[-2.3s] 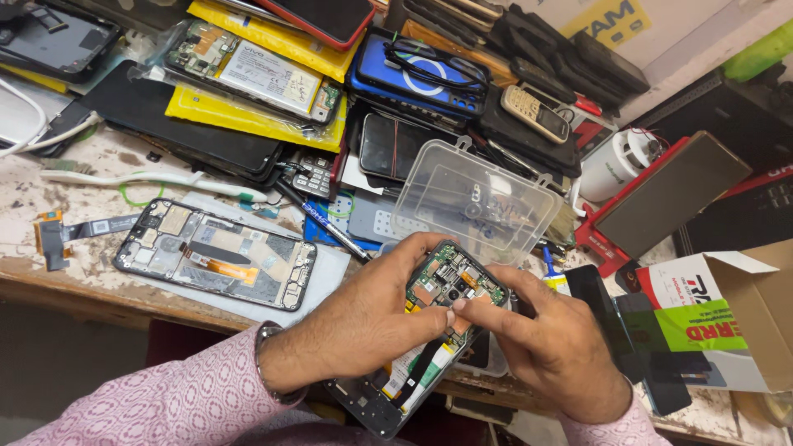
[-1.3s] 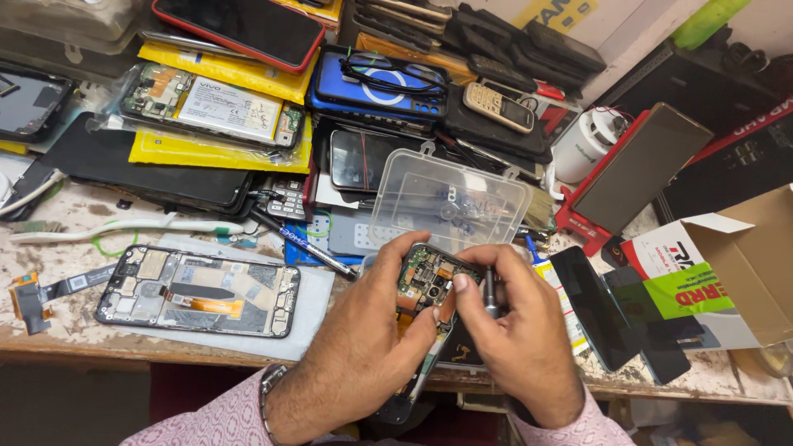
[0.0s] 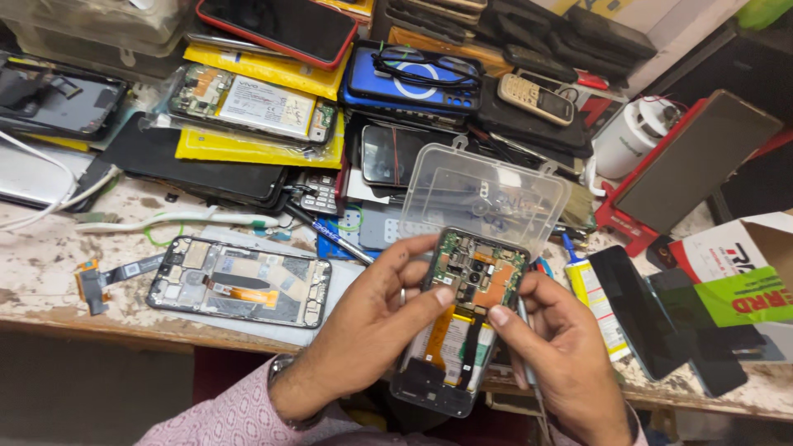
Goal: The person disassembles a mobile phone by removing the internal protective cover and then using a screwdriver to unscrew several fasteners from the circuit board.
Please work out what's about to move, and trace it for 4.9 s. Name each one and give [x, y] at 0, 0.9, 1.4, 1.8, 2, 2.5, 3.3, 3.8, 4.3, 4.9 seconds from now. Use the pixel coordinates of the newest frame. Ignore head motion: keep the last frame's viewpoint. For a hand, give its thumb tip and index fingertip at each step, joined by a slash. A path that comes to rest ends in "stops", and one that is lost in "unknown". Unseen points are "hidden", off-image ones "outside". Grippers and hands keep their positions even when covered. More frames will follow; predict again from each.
opened smartphone with exposed circuit board: [460, 325] [460, 334] [459, 340] [454, 340] stops
left hand: [445, 294]/[451, 238] [422, 287]/[447, 274] [424, 314]/[452, 276] [426, 309]/[448, 274] [425, 305]/[445, 272] [426, 309]/[444, 270] [419, 325]/[433, 272] [422, 329]/[435, 278] stops
right hand: [496, 310]/[494, 297] [491, 307]/[481, 288] [488, 312]/[478, 291] [523, 287]/[495, 294] [523, 295]/[504, 289] [486, 325]/[482, 298] [479, 337]/[471, 305] [483, 333]/[472, 302] [482, 336]/[470, 306] [474, 330]/[463, 295]

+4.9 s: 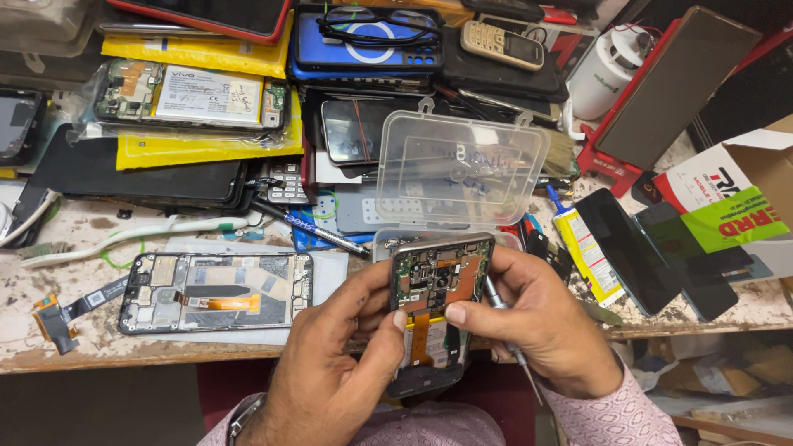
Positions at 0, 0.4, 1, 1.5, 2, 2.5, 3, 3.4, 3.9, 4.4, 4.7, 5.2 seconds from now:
opened smartphone with exposed circuit board: [435, 317] [433, 317] [433, 321] [431, 326] [392, 314] [399, 315] [430, 324] [434, 349] [433, 350] [431, 346] [426, 338] [432, 351]
silver precision screwdriver: [512, 337] [509, 341] [505, 348] [506, 370] [667, 284] [659, 287] [652, 290] [579, 305] [544, 315] hidden hidden hidden
black internal protective cover: [549, 254] [549, 254] [549, 254] [549, 254] [549, 254] [573, 271] [620, 220] [485, 275] [466, 284] [480, 293] [501, 313] [461, 320]
left hand: [398, 323]/[406, 262] [398, 320]/[405, 260] [411, 322]/[414, 276] [412, 321]/[411, 275] [356, 290]/[359, 249] [372, 293]/[373, 246] [411, 313]/[406, 255] [438, 316]/[439, 281] [432, 310]/[426, 334] [428, 308]/[425, 331] [437, 340]/[419, 245] [432, 362]/[402, 227]
right hand: [455, 310]/[441, 272] [453, 304]/[444, 276] [455, 300]/[451, 276] [446, 310]/[443, 271] [630, 247]/[612, 225] [601, 291]/[606, 278] [652, 243]/[645, 245] [560, 271]/[540, 275] [489, 313]/[526, 230] [517, 305]/[511, 292] [548, 342]/[544, 306] [519, 358]/[503, 320]

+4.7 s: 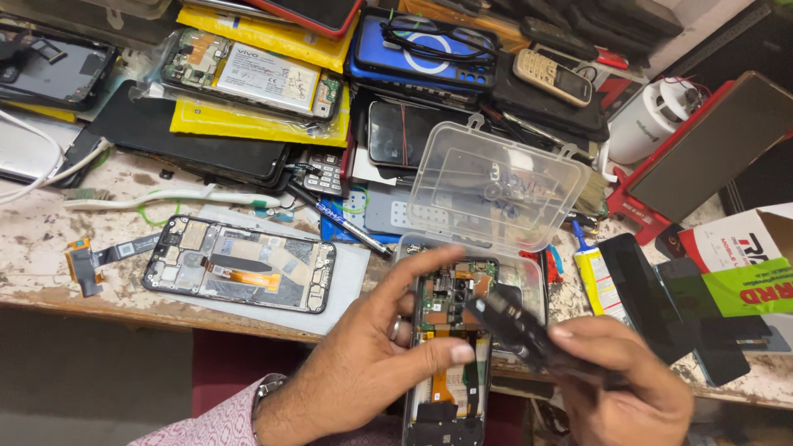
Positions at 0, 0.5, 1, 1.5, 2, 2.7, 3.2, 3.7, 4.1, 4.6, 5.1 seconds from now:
opened smartphone with exposed circuit board: [451, 349] [454, 362] [454, 363] [455, 362] [450, 368] [452, 370] [453, 370] [448, 378] [448, 373] [465, 382] [459, 380]
silver precision screwdriver: hidden hidden hidden hidden hidden hidden hidden hidden [573, 408] [568, 330] [550, 345]
black internal protective cover: [527, 337] [490, 338] [481, 333] [472, 327] [465, 332] [466, 330] [467, 337] [465, 336] [457, 334] [478, 349] [472, 342]
left hand: [462, 353]/[455, 257] [452, 373]/[441, 237] [451, 371]/[447, 242] [431, 334]/[451, 250] [425, 331]/[442, 250] [421, 321]/[445, 255] [434, 322]/[451, 262] [434, 311]/[457, 272] [428, 312]/[450, 272] [447, 326]/[466, 282] [446, 320]/[462, 272]
right hand: [561, 374]/[563, 338] [530, 385]/[522, 345] [524, 377]/[515, 337] [520, 370]/[500, 326] [515, 377]/[489, 337] [518, 380]/[484, 342] [519, 395]/[486, 347] [515, 396]/[480, 351] [522, 372]/[517, 329] [519, 312]/[510, 309] [505, 326]/[499, 316]

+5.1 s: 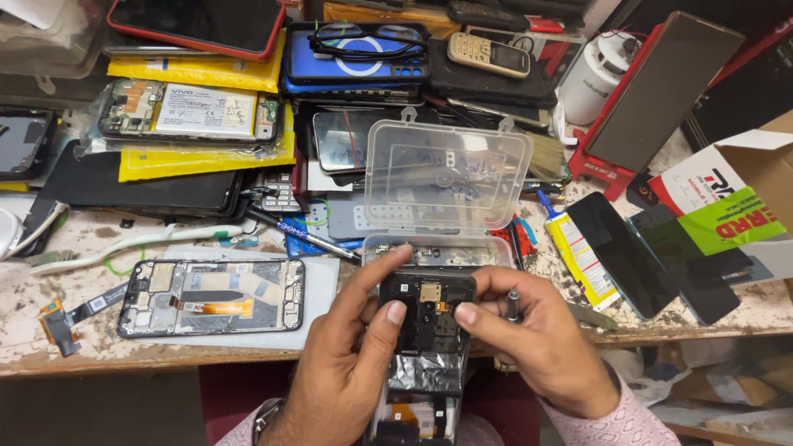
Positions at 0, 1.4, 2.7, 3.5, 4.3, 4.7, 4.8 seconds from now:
opened smartphone with exposed circuit board: [424, 367] [408, 349] stops
silver precision screwdriver: [512, 316] [500, 321] [494, 323] [482, 323] [484, 323] [485, 331] [486, 332]
black internal protective cover: [428, 328] [409, 313] stops
left hand: [397, 311]/[407, 262] [406, 329]/[412, 270] [418, 340]/[422, 279] [417, 339]/[419, 280] [423, 340]/[426, 279] [419, 339]/[420, 277] [417, 339]/[418, 276]
right hand: [466, 307]/[461, 298] [454, 328]/[448, 310] [447, 347]/[451, 317] [443, 353]/[438, 294] [446, 351]/[449, 280] [441, 352]/[437, 269] [443, 357]/[437, 264]

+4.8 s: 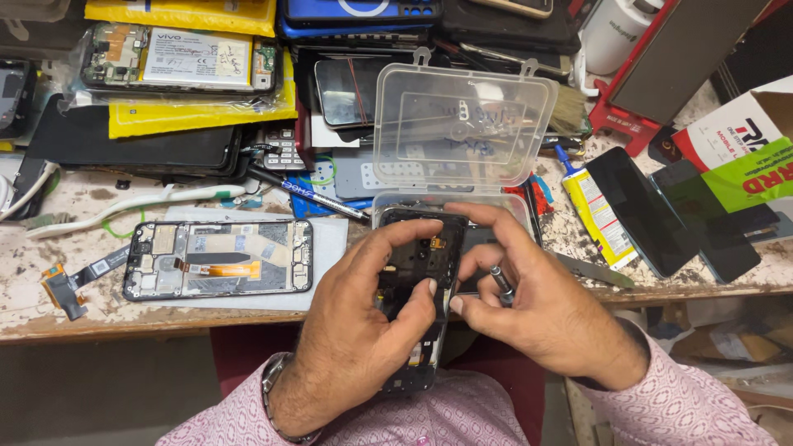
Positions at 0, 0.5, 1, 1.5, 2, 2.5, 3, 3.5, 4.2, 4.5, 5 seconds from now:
opened smartphone with exposed circuit board: [415, 306] [420, 308] [417, 308] [412, 316] [412, 316] [415, 315] [425, 315] [444, 302] [448, 300] [447, 301] [448, 309]
silver precision screwdriver: [502, 285] [500, 279] [499, 277] [502, 275] [507, 267] [505, 273] [504, 262] [533, 255] [539, 254] [539, 261] [533, 268]
black internal protective cover: [418, 270] [423, 273] [420, 272] [415, 278] [417, 278] [419, 276] [429, 277] [454, 270] [462, 270] [456, 273] [457, 280]
left hand: [429, 292]/[429, 225] [434, 293]/[438, 228] [430, 293]/[433, 228] [426, 296]/[427, 232] [428, 298]/[428, 234] [431, 297]/[431, 233] [430, 301]/[438, 233] [407, 280]/[432, 252] [406, 298]/[432, 251] [399, 292]/[420, 247] [398, 305]/[437, 243]
right hand: [455, 311]/[449, 215] [453, 308]/[450, 222] [451, 309]/[445, 232] [453, 302]/[444, 242] [456, 277]/[453, 256] [460, 294]/[451, 260] [460, 273]/[452, 247] [492, 264]/[486, 236] [502, 262]/[495, 232] [500, 266]/[496, 236] [493, 278]/[487, 251]

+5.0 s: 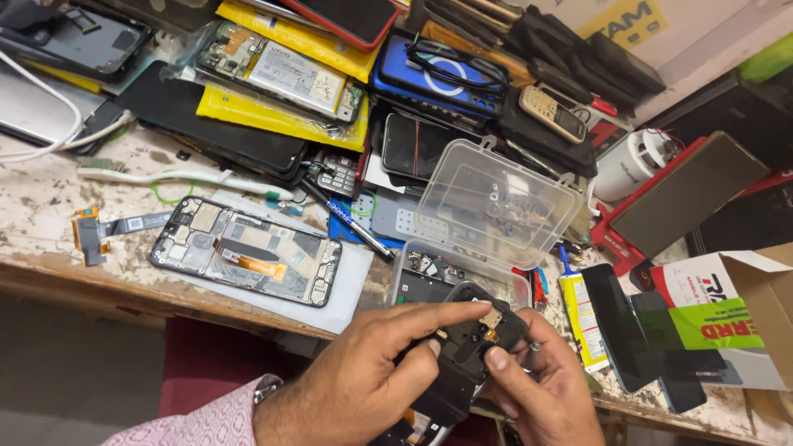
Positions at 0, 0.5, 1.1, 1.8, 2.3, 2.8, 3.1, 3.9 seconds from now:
opened smartphone with exposed circuit board: [456, 372] [467, 374] [463, 382] [388, 332] [406, 330] [407, 320] [413, 324] [411, 328]
silver precision screwdriver: [532, 357] [559, 331] [535, 321] [654, 351] [614, 330] [635, 359] [538, 357] [527, 338]
black internal protective cover: [471, 347] [484, 354] [477, 371] [402, 301] [421, 294] [418, 287] [426, 293] [424, 296]
left hand: [430, 354]/[480, 310] [434, 381]/[492, 337] [437, 382]/[484, 345] [378, 296]/[393, 257] [401, 294]/[413, 249] [406, 302]/[419, 246] [413, 306]/[428, 257] [429, 314]/[440, 291]
right hand: [494, 354]/[492, 328] [510, 322]/[493, 312] [485, 326]/[484, 315] [718, 311]/[666, 323] [643, 307]/[626, 321] [601, 357]/[645, 340] [530, 366]/[555, 354] [527, 349]/[563, 345]

